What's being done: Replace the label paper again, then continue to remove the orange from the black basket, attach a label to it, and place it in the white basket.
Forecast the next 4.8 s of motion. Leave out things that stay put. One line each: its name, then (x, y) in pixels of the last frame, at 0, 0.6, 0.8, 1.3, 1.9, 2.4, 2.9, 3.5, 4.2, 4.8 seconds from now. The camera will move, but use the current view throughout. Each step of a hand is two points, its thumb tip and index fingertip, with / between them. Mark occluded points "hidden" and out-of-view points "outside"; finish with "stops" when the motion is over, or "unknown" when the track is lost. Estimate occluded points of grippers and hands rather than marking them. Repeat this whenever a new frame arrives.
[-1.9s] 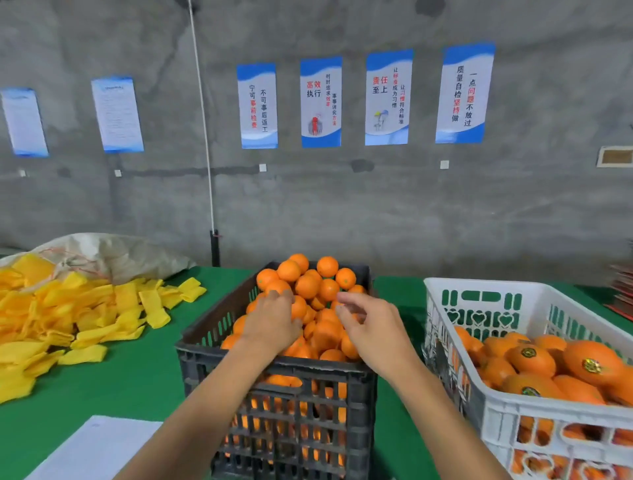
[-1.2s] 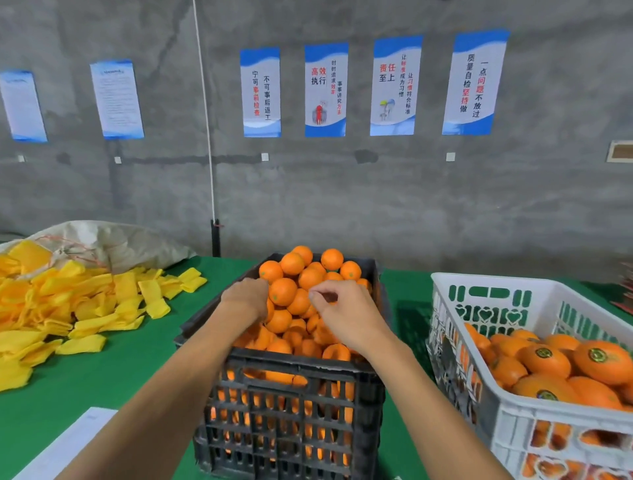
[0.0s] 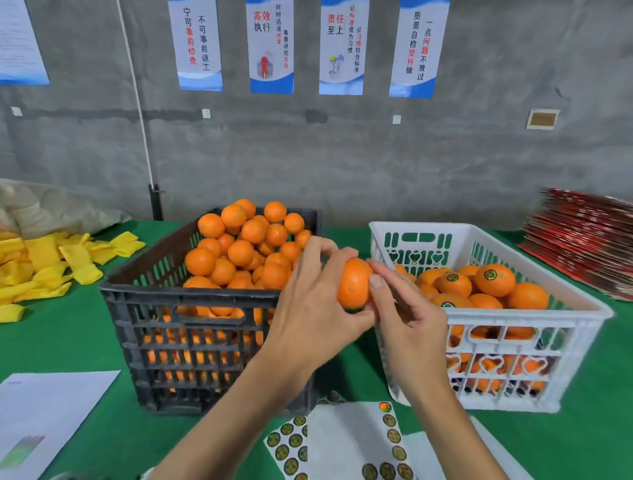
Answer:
orange: (354, 283) (354, 412) (352, 410) (349, 405) (347, 404) (348, 405) (347, 404) (348, 405) (362, 396) (467, 286)
partly used sticker sheet: (358, 442) (358, 442) (365, 454) (356, 461) (353, 463) (357, 469) (353, 466) (354, 465) (397, 468) (397, 468)
round sticker: hidden hidden hidden hidden hidden hidden hidden (364, 469) (376, 400) (457, 286)
left hand: (373, 299)/(356, 255) (368, 427)/(359, 389) (366, 425)/(358, 388) (365, 418)/(352, 384) (363, 418)/(350, 383) (364, 418)/(350, 383) (362, 417)/(349, 383) (363, 416)/(350, 383) (375, 414)/(366, 374) (442, 319)/(443, 272)
right hand: (377, 283)/(373, 262) (376, 457)/(378, 422) outside/(363, 443) (359, 479)/(355, 459) outside/(355, 465) (360, 475)/(359, 470) outside/(359, 448) (362, 471)/(359, 462) (377, 399)/(375, 397) (447, 286)/(468, 276)

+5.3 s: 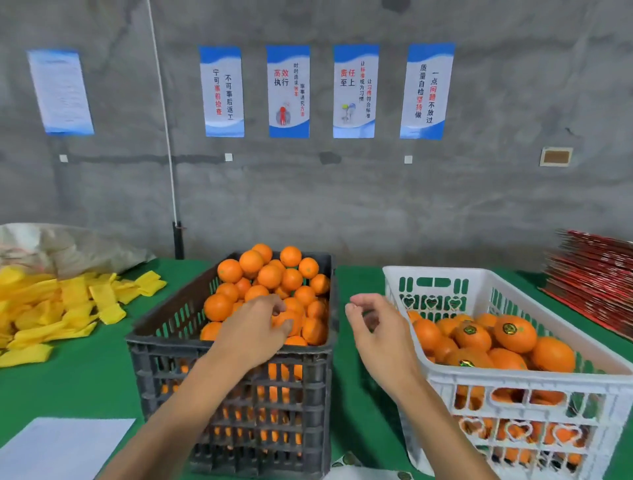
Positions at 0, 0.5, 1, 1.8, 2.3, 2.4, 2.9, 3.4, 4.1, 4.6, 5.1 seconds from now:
orange: hidden hidden (277, 331) (368, 420) (351, 451) (351, 453) (351, 454) (358, 445) (360, 455) (359, 451) (356, 449)
partly used sticker sheet: (366, 474) (366, 474) (366, 474) (366, 474) (366, 474) outside outside outside outside stops
right hand: (350, 306)/(351, 301) (292, 281)/(290, 288) (301, 274)/(298, 283) (377, 449)/(376, 420) outside outside outside outside outside outside outside

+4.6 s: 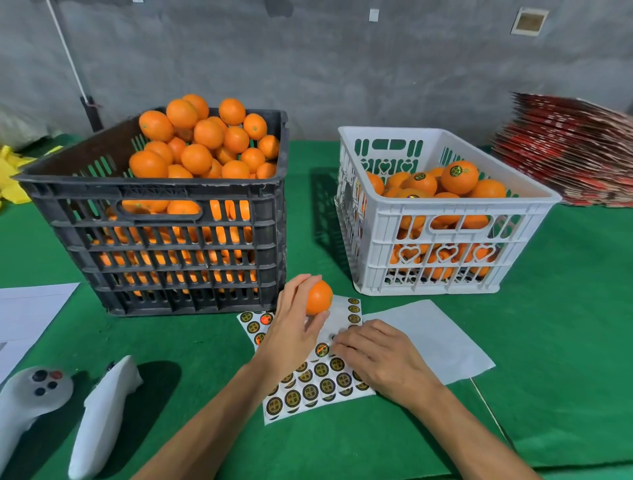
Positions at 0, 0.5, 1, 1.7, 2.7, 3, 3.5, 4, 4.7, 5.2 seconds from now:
orange: (315, 297) (313, 295) (320, 291) (405, 174) (378, 186) stops
orange: (181, 114) (181, 114) (181, 114) (181, 114) (180, 111) (178, 101) (268, 79) (325, 253) (316, 283) (316, 285)
round sticker: hidden (335, 337) (340, 282) hidden hidden hidden hidden hidden hidden hidden
left hand: (325, 313)/(321, 278) (324, 310)/(319, 277) (336, 302)/(327, 265) (416, 167)/(421, 119) (184, 126)/(192, 98) (184, 106)/(191, 84) (281, 105)/(269, 48) (331, 274)/(335, 239) (324, 295)/(328, 270) (324, 299)/(327, 272)
right hand: (346, 347)/(336, 342) (339, 348)/(336, 341) (345, 280)/(341, 280) (419, 136)/(441, 123) (223, 97)/(228, 92) (226, 93)/(231, 91) (273, 92)/(286, 64) (337, 269)/(343, 249) (329, 347)/(328, 320) (334, 333)/(329, 331)

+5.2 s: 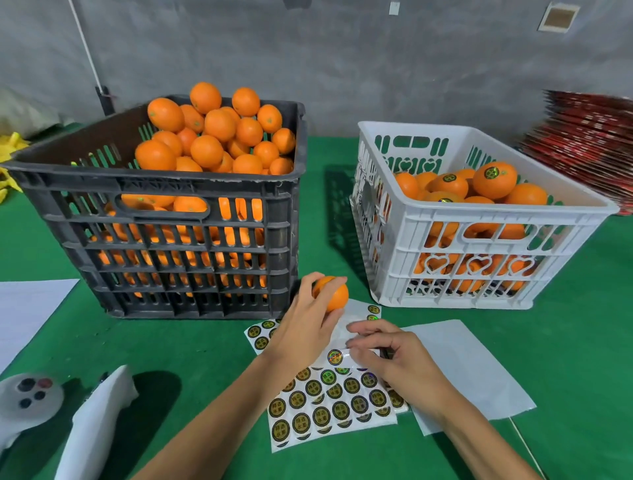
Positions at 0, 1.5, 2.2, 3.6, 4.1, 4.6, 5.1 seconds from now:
orange: (331, 294) (325, 290) (326, 295) (326, 297) (326, 295) (341, 303) (342, 300)
right hand: (351, 350)/(346, 347) (330, 362)/(327, 349) (347, 388)/(341, 350) (357, 370)/(361, 367) (348, 377)/(340, 346) (347, 355)/(344, 350) (379, 294)/(376, 296)

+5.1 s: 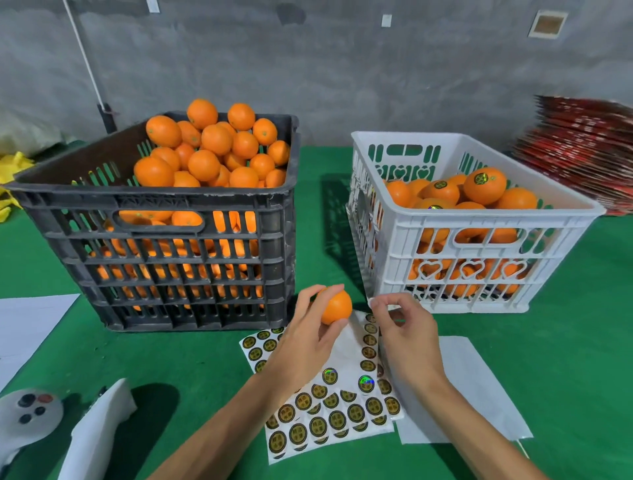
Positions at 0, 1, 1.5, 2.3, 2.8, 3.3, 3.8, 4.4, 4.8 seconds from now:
orange: (217, 140) (217, 140) (214, 134) (257, 85) (338, 263) (318, 310) (317, 312) (316, 315) (326, 296)
partly used sticker sheet: (341, 357) (341, 357) (341, 357) (341, 357) (341, 357) (341, 357) (339, 341) (335, 344) (337, 363)
round sticker: hidden hidden hidden hidden (332, 376) (332, 376) (323, 365) (318, 364) (338, 294)
left hand: (343, 321)/(345, 290) (365, 150)/(368, 120) (225, 154)/(205, 131) (254, 103)/(254, 80) (332, 285)/(334, 230) (327, 327)/(319, 283) (326, 330)/(317, 285) (327, 333)/(316, 286) (349, 315)/(320, 263)
right hand: (374, 300)/(371, 302) (417, 162)/(416, 138) (236, 123)/(232, 103) (252, 75)/(258, 53) (338, 268)/(341, 240) (334, 386)/(330, 345) (326, 370)/(320, 360) (320, 369)/(316, 361) (338, 302)/(339, 289)

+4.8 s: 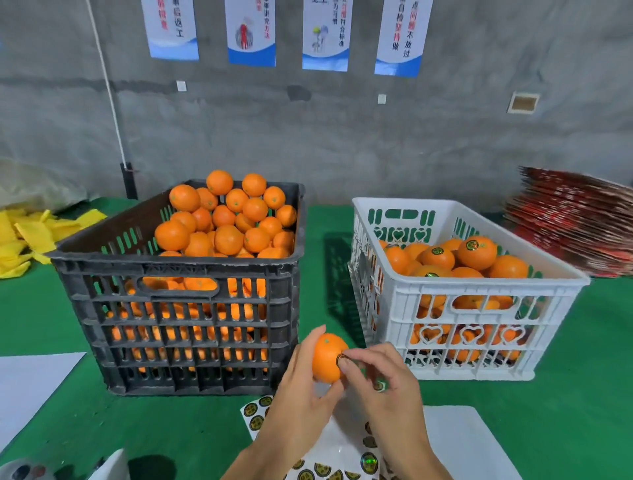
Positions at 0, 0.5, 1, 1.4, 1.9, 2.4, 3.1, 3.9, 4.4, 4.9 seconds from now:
orange: (329, 358) (420, 257) hidden hidden hidden hidden hidden hidden hidden hidden
orange: hidden hidden hidden hidden (231, 241) (285, 162) (337, 358) (334, 359) (333, 362) (332, 354)
partly used sticker sheet: (341, 433) (341, 433) (341, 433) (341, 433) (341, 433) (341, 433) (341, 433) (340, 405) (337, 418) (336, 430)
round sticker: (342, 360) (417, 269) hidden hidden hidden hidden hidden hidden hidden hidden
left hand: (352, 379)/(324, 325) (407, 293)/(399, 228) (347, 224)/(345, 210) (263, 228)/(265, 211) (238, 248)/(240, 230) (290, 184)/(294, 148) (342, 377)/(350, 337) (342, 375)/(346, 344) (343, 379)/(347, 345) (343, 369)/(338, 330)
right hand: (342, 366)/(342, 353) (396, 270)/(414, 240) (393, 214)/(384, 199) (268, 213)/(258, 202) (260, 207)/(261, 196) (285, 157)/(289, 148) (342, 362)/(346, 335) (352, 435)/(348, 412) (351, 423)/(351, 423) (352, 347)/(344, 345)

